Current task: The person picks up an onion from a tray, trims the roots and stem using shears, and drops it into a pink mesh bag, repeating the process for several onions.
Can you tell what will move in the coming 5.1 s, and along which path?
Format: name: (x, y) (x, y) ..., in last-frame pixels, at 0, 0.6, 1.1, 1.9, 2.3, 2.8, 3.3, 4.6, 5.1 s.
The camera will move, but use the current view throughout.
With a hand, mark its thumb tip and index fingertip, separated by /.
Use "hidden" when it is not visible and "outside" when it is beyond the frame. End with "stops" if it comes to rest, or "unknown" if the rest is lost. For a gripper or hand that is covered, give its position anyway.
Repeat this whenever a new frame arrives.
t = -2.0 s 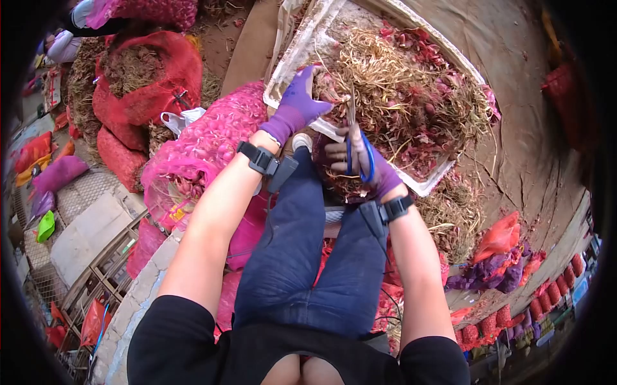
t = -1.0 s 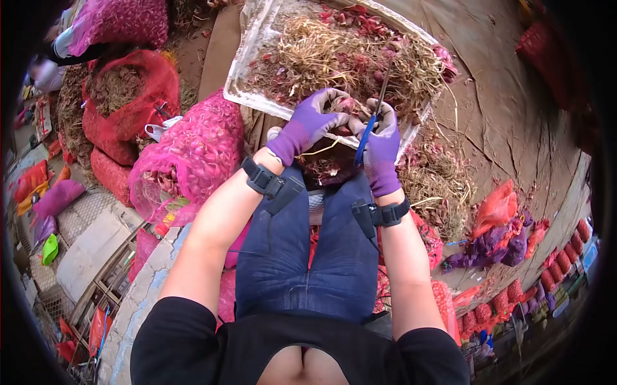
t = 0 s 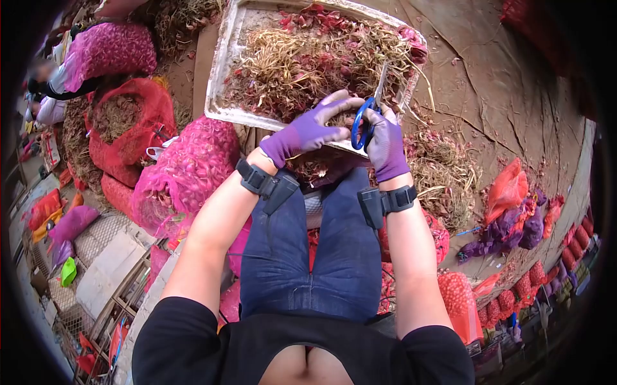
blue-handled shears: (371, 106) (372, 109) (371, 107) (378, 109) (384, 108) (398, 116) (392, 106) (342, 106) (340, 119)
red onion cluster: (347, 116) (350, 121) (333, 97) (345, 100) (363, 106) (367, 116) (367, 111) (310, 109) (317, 123)
left hand: (352, 128)/(357, 95) (341, 132)/(347, 116) (323, 110)/(321, 95) (327, 92)/(322, 84) (357, 108)/(352, 105) (335, 88)/(329, 81) (353, 110)/(352, 101) (305, 119)/(291, 126) (305, 135)/(308, 124)
right hand: (367, 113)/(368, 102) (368, 107)/(359, 106) (354, 106)/(368, 97) (350, 120)/(367, 103) (363, 127)/(383, 106) (383, 129)/(390, 108) (376, 121)/(390, 100) (323, 116)/(341, 102) (333, 129)/(336, 115)

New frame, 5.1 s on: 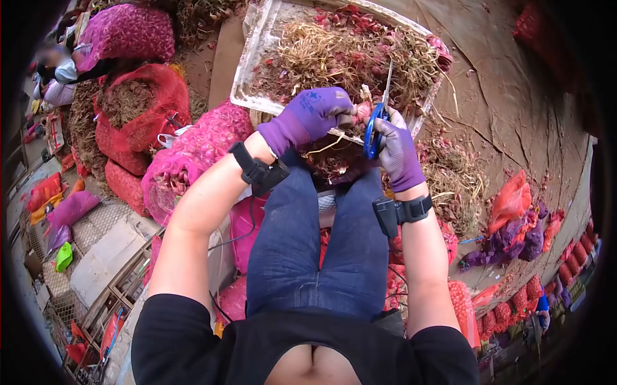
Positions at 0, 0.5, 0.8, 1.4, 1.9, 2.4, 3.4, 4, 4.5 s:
blue-handled shears: (381, 112) (402, 109) (412, 114) (409, 110) (401, 107) (414, 112) (413, 113) (409, 101) (397, 107)
red onion cluster: (361, 113) (367, 110) (379, 107) (366, 105) (376, 107) (398, 99) (391, 107) (374, 95) (369, 99)
left hand: (350, 122)/(354, 112) (360, 86)/(353, 94) (363, 83)/(361, 86) (356, 83)/(357, 84) (362, 111)/(365, 100) (373, 107)/(370, 78) (380, 98)/(383, 96) (370, 101)/(368, 83) (367, 98)/(369, 95)
right hand: (374, 120)/(376, 108) (384, 123)/(398, 106) (392, 125)/(412, 108) (388, 120)/(407, 103) (383, 116)/(400, 98) (422, 99)/(412, 94) (406, 100)/(396, 105) (384, 98)/(406, 96) (379, 112)/(399, 96)

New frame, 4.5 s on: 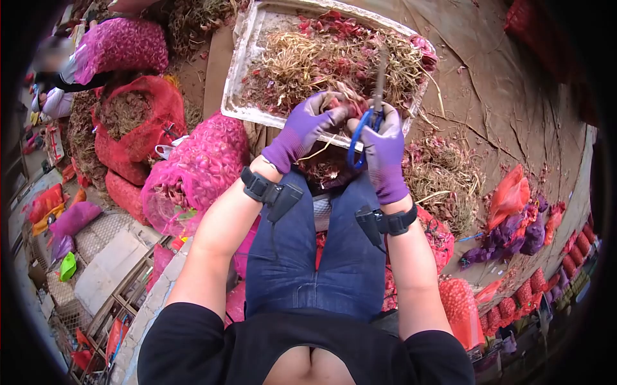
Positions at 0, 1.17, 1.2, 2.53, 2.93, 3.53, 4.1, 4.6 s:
blue-handled shears: (374, 114) (406, 105) (416, 105) (367, 152) (369, 156) (374, 146) (378, 130) (367, 99)
red onion cluster: (346, 108) (351, 118) (345, 113) (326, 94) (332, 102) (347, 107) (334, 110) (354, 120)
left hand: (343, 107)/(347, 104) (354, 126)/(351, 91) (351, 122)/(347, 89) (308, 75)/(329, 80) (327, 80)/(328, 88) (329, 89)/(345, 100) (320, 94)/(334, 99) (350, 100)/(359, 113)
right hand: (355, 120)/(376, 102) (385, 106)/(400, 101) (395, 102)/(409, 100) (352, 169)/(372, 146) (356, 176)/(372, 141) (356, 159)/(373, 137) (362, 135)/(374, 128) (356, 114)/(361, 91)

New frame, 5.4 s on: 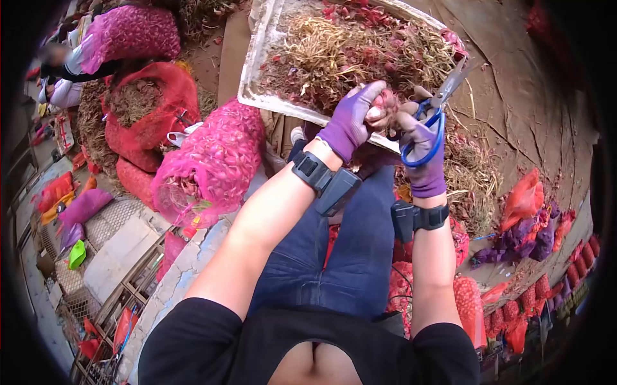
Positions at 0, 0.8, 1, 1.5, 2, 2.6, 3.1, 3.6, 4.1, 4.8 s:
blue-handled shears: (435, 106) (380, 138) (385, 139) (395, 143) (408, 108) (413, 114) (391, 103) (386, 143) (389, 143) (383, 153)
red onion cluster: (384, 108) (358, 94) (363, 101) (373, 110) (381, 122) (367, 107) (360, 100) (350, 90) (361, 92) (361, 102)
left hand: (378, 90)/(384, 95) (353, 68)/(364, 74) (363, 76)/(367, 87) (369, 86)/(377, 91) (383, 107)/(394, 104) (366, 109)/(368, 85) (362, 105)/(366, 95) (345, 88)/(352, 86) (359, 92)/(359, 87) (362, 88)/(369, 95)
right hand: (403, 114)/(414, 93) (363, 146)/(383, 127) (366, 147)/(386, 132) (381, 141)/(393, 142) (387, 115)/(401, 98) (400, 107)/(408, 99) (370, 103)/(387, 90) (364, 156)/(393, 130) (374, 149)/(393, 140) (373, 153)/(383, 155)

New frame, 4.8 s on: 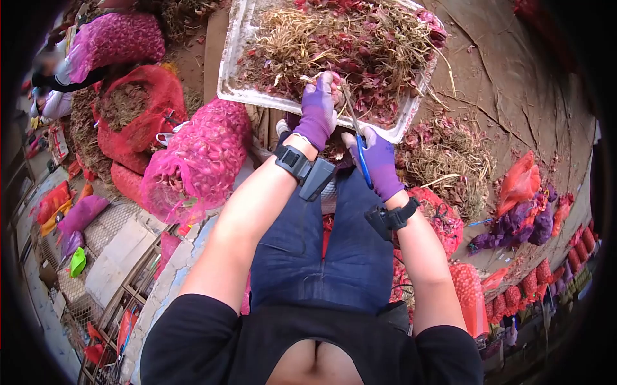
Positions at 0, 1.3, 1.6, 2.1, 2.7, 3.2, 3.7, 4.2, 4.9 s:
blue-handled shears: (358, 137) (416, 122) (425, 99) (481, 113) (467, 159) (308, 138) (298, 154) (293, 190) (350, 197)
red onion cluster: (331, 87) (365, 72) (392, 89) (461, 103) (395, 137) (271, 127) (257, 154) (247, 164) (297, 165)
left hand: (330, 73)/(338, 79) (353, 58)/(360, 48) (375, 71)/(387, 64) (475, 99)/(482, 82) (370, 102)/(384, 85) (247, 98)/(256, 76) (237, 167)/(290, 131) (235, 145)/(265, 119) (250, 147)/(271, 85)
right hand: (346, 137)/(359, 139) (393, 120)/(403, 122) (398, 116)/(417, 83) (440, 138)/(461, 92) (408, 183)/(477, 139) (251, 171)/(293, 110) (247, 177)/(293, 119) (232, 201)/(279, 143) (315, 175)/(332, 142)

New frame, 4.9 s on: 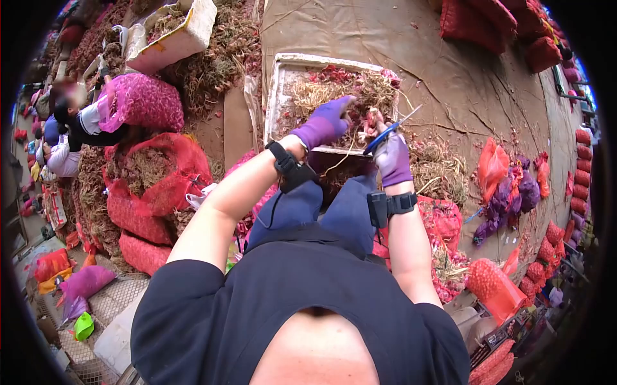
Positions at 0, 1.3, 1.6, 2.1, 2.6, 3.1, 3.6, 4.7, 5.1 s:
blue-handled shears: (391, 128) (412, 110) (429, 108) (423, 105) (393, 117) (389, 113) (390, 114) (400, 112) (396, 112)
red onion cluster: (371, 124) (399, 110) (415, 109) (406, 114) (380, 119) (375, 116) (376, 114) (382, 116) (374, 116)
left hand: (352, 122)/(358, 99) (395, 107)/(388, 108) (409, 107)/(407, 108) (375, 124)/(371, 121) (376, 136)/(372, 134) (378, 129)/(371, 127) (368, 121)/(370, 123) (379, 121)/(377, 115) (377, 116)/(378, 117)
right hand: (380, 122)/(380, 114) (405, 117)/(409, 105) (426, 114)/(430, 101) (419, 111)/(411, 107) (386, 117)/(385, 115) (380, 117)/(385, 110) (382, 115)/(383, 111) (392, 114)/(392, 110) (388, 117)/(388, 110)

